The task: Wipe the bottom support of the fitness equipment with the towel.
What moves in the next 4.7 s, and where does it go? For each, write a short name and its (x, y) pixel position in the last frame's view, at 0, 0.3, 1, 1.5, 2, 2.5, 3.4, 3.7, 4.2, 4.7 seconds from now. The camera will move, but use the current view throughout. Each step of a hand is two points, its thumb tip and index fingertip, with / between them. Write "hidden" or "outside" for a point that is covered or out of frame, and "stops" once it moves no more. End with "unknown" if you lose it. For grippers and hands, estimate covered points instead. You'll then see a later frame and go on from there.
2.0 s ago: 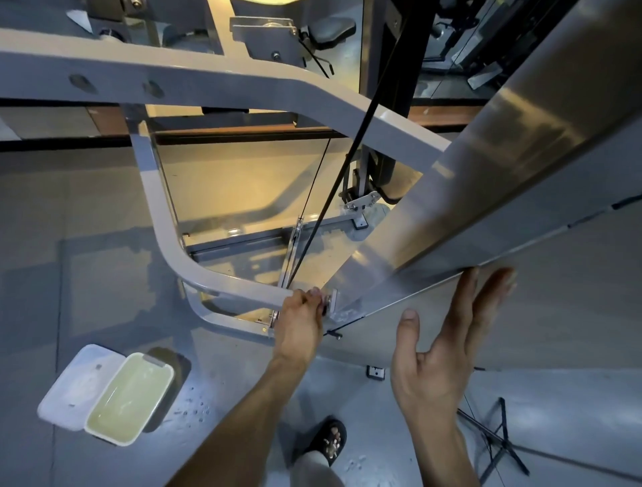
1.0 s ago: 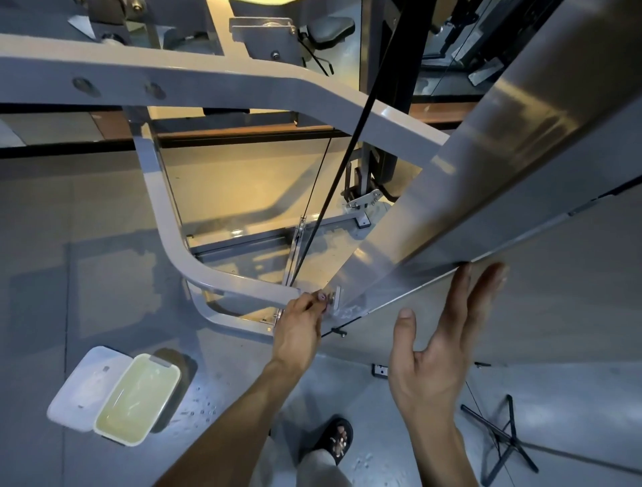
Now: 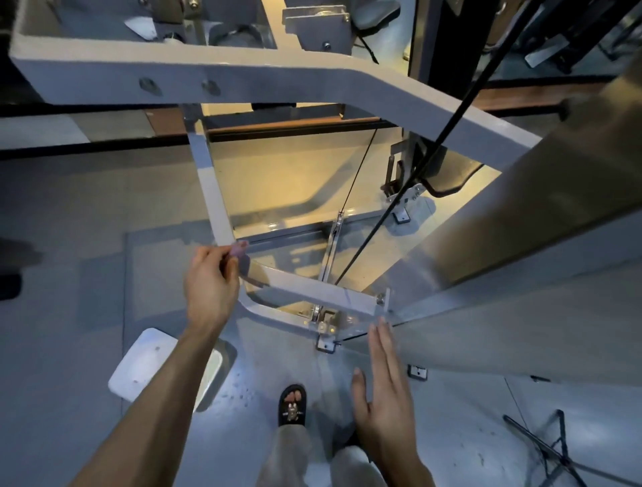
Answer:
small purple towel: (237, 250) (289, 272) (325, 287) (350, 292) (374, 300) (372, 300) (355, 303) (276, 276) (348, 315) (478, 340)
left hand: (235, 255)/(243, 250) (284, 276)/(290, 274) (321, 288)/(325, 288) (350, 294)/(353, 297) (368, 303)/(370, 301) (353, 317)/(371, 305) (351, 303)/(357, 302) (265, 271)/(273, 272) (342, 307)/(347, 316) (486, 313)/(482, 311)
right hand: (357, 369)/(371, 322) (316, 343)/(319, 302) (337, 349)/(345, 307) (362, 371)/(373, 328) (383, 383)/(396, 340) (385, 386)/(400, 346) (369, 379)/(380, 343) (359, 379)/(366, 339) (372, 364)/(373, 329) (452, 342)/(464, 321)

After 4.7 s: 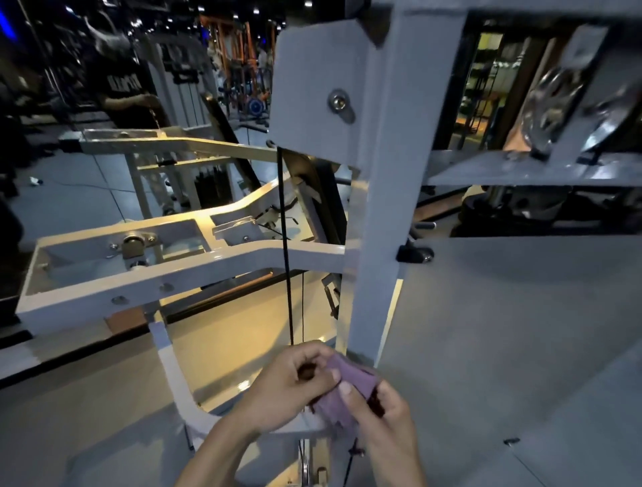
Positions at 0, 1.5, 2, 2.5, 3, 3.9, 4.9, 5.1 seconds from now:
small purple towel: (346, 390) (371, 311) (383, 292) (384, 272) (368, 304) (357, 329) (358, 370) (361, 363)
left hand: (339, 369)/(343, 370) (324, 306)/(334, 277) (332, 331)/(344, 298) (332, 338)/(342, 304) (326, 350)/(337, 312) (326, 360)/(341, 315) (326, 365)/(344, 317) (325, 365)/(344, 318)
right hand: (336, 399)/(337, 381) (373, 310)/(370, 302) (405, 293)/(396, 277) (395, 273)/(395, 261) (393, 306)/(374, 289) (374, 331)/(359, 315) (372, 377)/(360, 363) (382, 371)/(364, 355)

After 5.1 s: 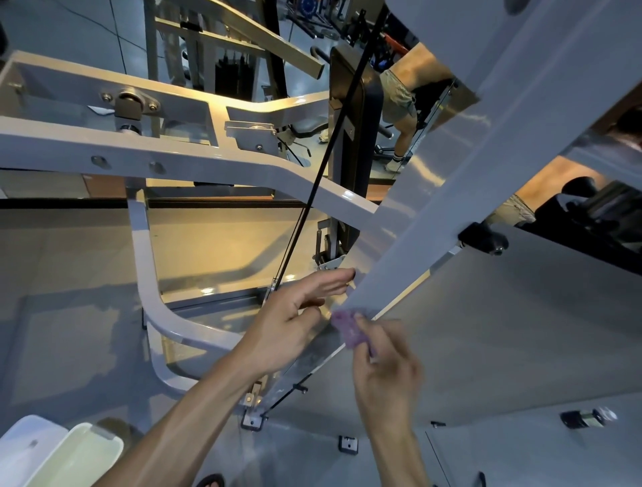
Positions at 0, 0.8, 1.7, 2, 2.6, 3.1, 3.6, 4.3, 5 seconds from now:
small purple towel: (349, 326) (345, 349) (338, 343) (354, 327) (329, 350) (320, 361) (324, 369) (340, 369) (325, 361)
left hand: (314, 317)/(351, 275) (310, 318)/(342, 272) (293, 364)/(317, 322) (280, 362)/(306, 326) (272, 353)/(295, 333) (290, 344)/(305, 338) (289, 340)/(306, 344) (289, 344)/(305, 338) (288, 347)/(306, 340)
right hand: (369, 342)/(355, 319) (354, 350)/(344, 340) (359, 336)/(349, 336) (372, 329)/(365, 315) (342, 353)/(341, 337) (328, 369)/(329, 350) (327, 387)/(332, 352) (349, 380)/(351, 360) (336, 367)/(339, 356)

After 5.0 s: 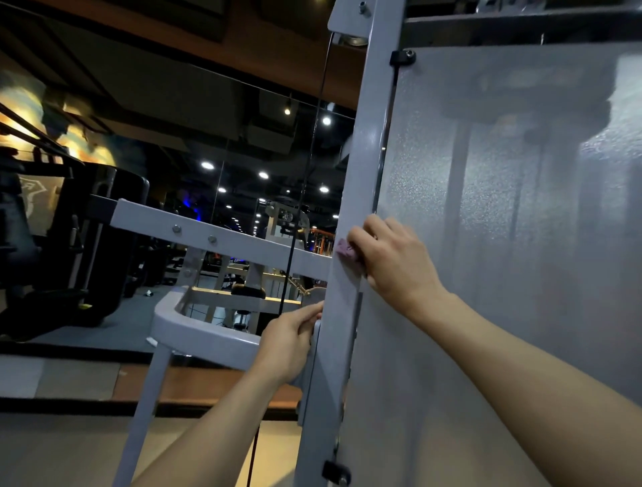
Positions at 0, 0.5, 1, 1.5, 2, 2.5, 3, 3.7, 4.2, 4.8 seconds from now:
small purple towel: (347, 249) (351, 217) (346, 263) (351, 251) (342, 280) (331, 299) (319, 310) (332, 267) (319, 311) (313, 354)
left hand: (308, 316)/(331, 301) (312, 322)/(330, 286) (308, 323)/(329, 291) (307, 324)/(328, 286) (307, 327)/(328, 288) (308, 327)/(328, 288) (312, 323)/(332, 301) (308, 322)/(324, 289) (307, 324)/(324, 304) (308, 327)/(327, 312)
right hand: (360, 247)/(362, 247) (369, 214)/(371, 217) (364, 260)/(362, 261) (359, 245)/(368, 248) (354, 276)/(358, 279) (337, 297)/(345, 301) (322, 298)/(324, 303) (336, 255)/(346, 263) (325, 307)/(330, 312) (315, 348)/(322, 346)

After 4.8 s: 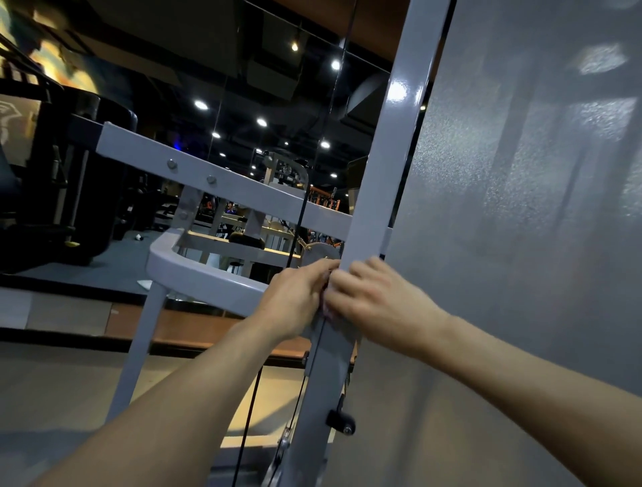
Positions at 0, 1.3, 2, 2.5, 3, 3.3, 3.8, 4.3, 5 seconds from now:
small purple towel: (328, 306) (344, 282) (337, 309) (338, 306) (337, 367) (393, 408) (334, 428) (317, 288) (334, 318)
left hand: (321, 278)/(343, 264) (322, 273)/(340, 257) (323, 272)/(339, 259) (324, 270)/(338, 262) (308, 310)/(330, 275) (312, 377)/(320, 360) (334, 414)/(332, 408) (315, 286)/(311, 277) (321, 326)/(328, 314)
right hand: (332, 300)/(338, 298) (359, 273)/(361, 280) (349, 297)/(354, 304) (351, 299)/(357, 304) (352, 378)/(348, 369) (398, 389)/(402, 391) (333, 409)/(322, 398) (332, 379)/(321, 380) (353, 437)/(345, 433)

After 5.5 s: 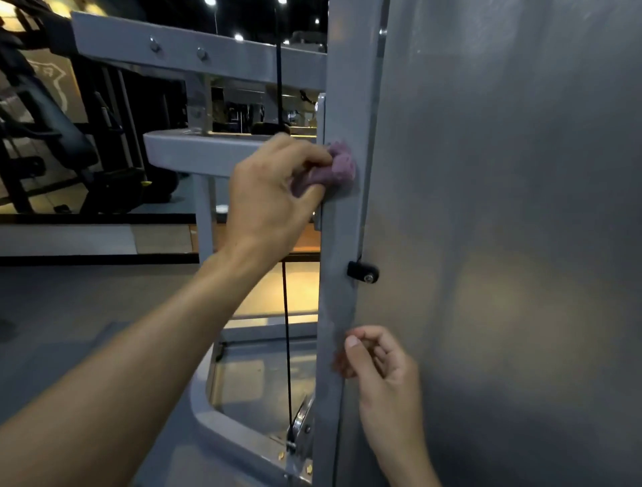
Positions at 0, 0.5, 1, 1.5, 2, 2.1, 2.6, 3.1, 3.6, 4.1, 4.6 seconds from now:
small purple towel: (333, 168) (348, 191) (337, 231) (324, 262) (324, 284) (323, 312) (321, 339) (332, 330) (335, 339) (327, 319) (323, 323)
left hand: (325, 180)/(326, 159) (334, 202)/(345, 182) (324, 241)/(333, 223) (314, 274)/(318, 256) (312, 296)/(317, 280) (312, 323)/(317, 307) (313, 350)/(318, 331) (325, 341)/(327, 329) (322, 354)/(329, 345) (313, 329)/(320, 315) (314, 333)/(318, 317)
right hand: (350, 341)/(344, 345) (368, 346)/(364, 329) (372, 353)/(362, 343) (366, 353)/(353, 347) (356, 355)/(342, 350) (357, 357)/(344, 353) (364, 366)/(350, 364) (364, 367)/(352, 367) (355, 369)/(342, 369) (365, 370)/(357, 358) (369, 365)/(363, 353)

